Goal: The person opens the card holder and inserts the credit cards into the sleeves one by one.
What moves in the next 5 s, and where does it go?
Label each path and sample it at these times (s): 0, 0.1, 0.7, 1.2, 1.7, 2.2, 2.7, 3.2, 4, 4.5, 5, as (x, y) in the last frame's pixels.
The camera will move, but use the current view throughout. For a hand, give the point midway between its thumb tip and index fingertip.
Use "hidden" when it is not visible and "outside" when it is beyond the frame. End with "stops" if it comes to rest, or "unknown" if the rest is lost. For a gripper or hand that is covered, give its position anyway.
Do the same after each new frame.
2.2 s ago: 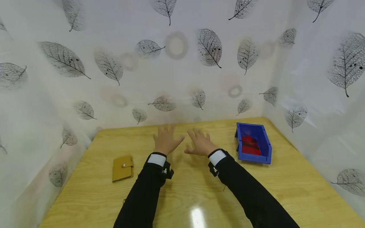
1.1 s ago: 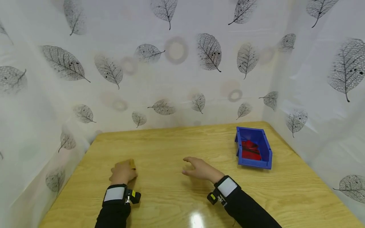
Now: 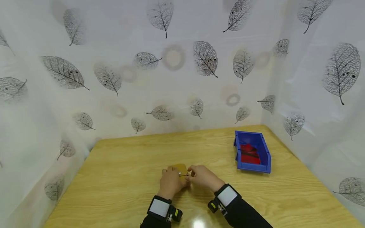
left hand: (183, 178) (186, 180) (189, 180) (191, 178) (189, 176) (187, 171) (170, 164) (157, 177) (186, 170) (184, 167) (166, 170)
right hand: (186, 176) (186, 175) (189, 175) (187, 172) (195, 172) (204, 171) stops

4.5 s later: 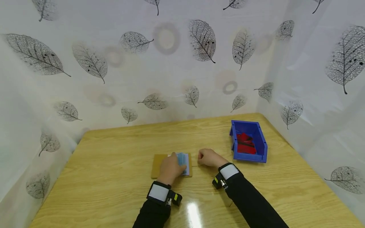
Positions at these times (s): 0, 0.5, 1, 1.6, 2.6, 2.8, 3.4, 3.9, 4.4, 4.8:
left hand: (179, 160) (160, 164) (165, 163) (184, 166) (173, 159) (164, 162) (157, 169) (169, 161) (182, 160) (182, 161)

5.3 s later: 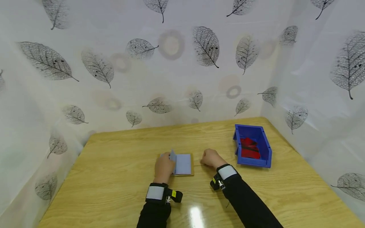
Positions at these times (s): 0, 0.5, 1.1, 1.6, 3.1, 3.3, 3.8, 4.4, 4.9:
mustard yellow card holder: (177, 165) (176, 165) (177, 165) (177, 165) (176, 166) (176, 166) (179, 167) (183, 170) (183, 170)
red credit card: hidden hidden hidden hidden (245, 147) (245, 147) (246, 142) (209, 141) (191, 150)
left hand: (171, 158) (161, 162) (161, 164) (160, 164) (159, 165) (159, 165) (162, 166) (183, 151) (188, 153)
right hand: (203, 162) (202, 162) (203, 161) (216, 145) (246, 151) (246, 149) (248, 139) (207, 137) (188, 145)

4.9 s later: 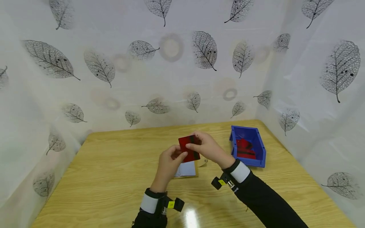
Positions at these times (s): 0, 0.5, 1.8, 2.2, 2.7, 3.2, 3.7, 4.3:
red credit card: (189, 148) (174, 153) (174, 165) (175, 165) (178, 165) (185, 165) stops
left hand: (186, 151) (169, 152) (169, 161) (169, 161) (174, 161) (181, 162) (177, 160) (167, 164)
right hand: (187, 144) (190, 151) (192, 168) unknown

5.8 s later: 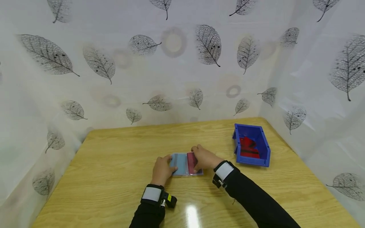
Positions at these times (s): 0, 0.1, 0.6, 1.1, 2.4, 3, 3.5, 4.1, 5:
red credit card: (193, 163) (193, 162) (188, 160) (180, 165) stops
red credit card: (249, 151) (249, 151) (249, 151) (249, 151) (244, 147) (245, 143) (232, 129) (195, 157) (192, 162)
right hand: (192, 161) (192, 157) (188, 151) (182, 165) (242, 151) (246, 144) (234, 126) (199, 153) (196, 158)

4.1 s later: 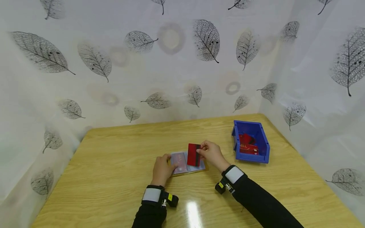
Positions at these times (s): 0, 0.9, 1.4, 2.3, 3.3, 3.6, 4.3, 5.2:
red credit card: (194, 155) (191, 160) (187, 161) (178, 162) stops
red credit card: (249, 149) (249, 149) (249, 149) (249, 149) (249, 149) (249, 149) (243, 145) (246, 140)
right hand: (198, 151) (195, 156) (190, 157) (181, 156) (215, 133) (238, 133) (243, 147) (247, 140)

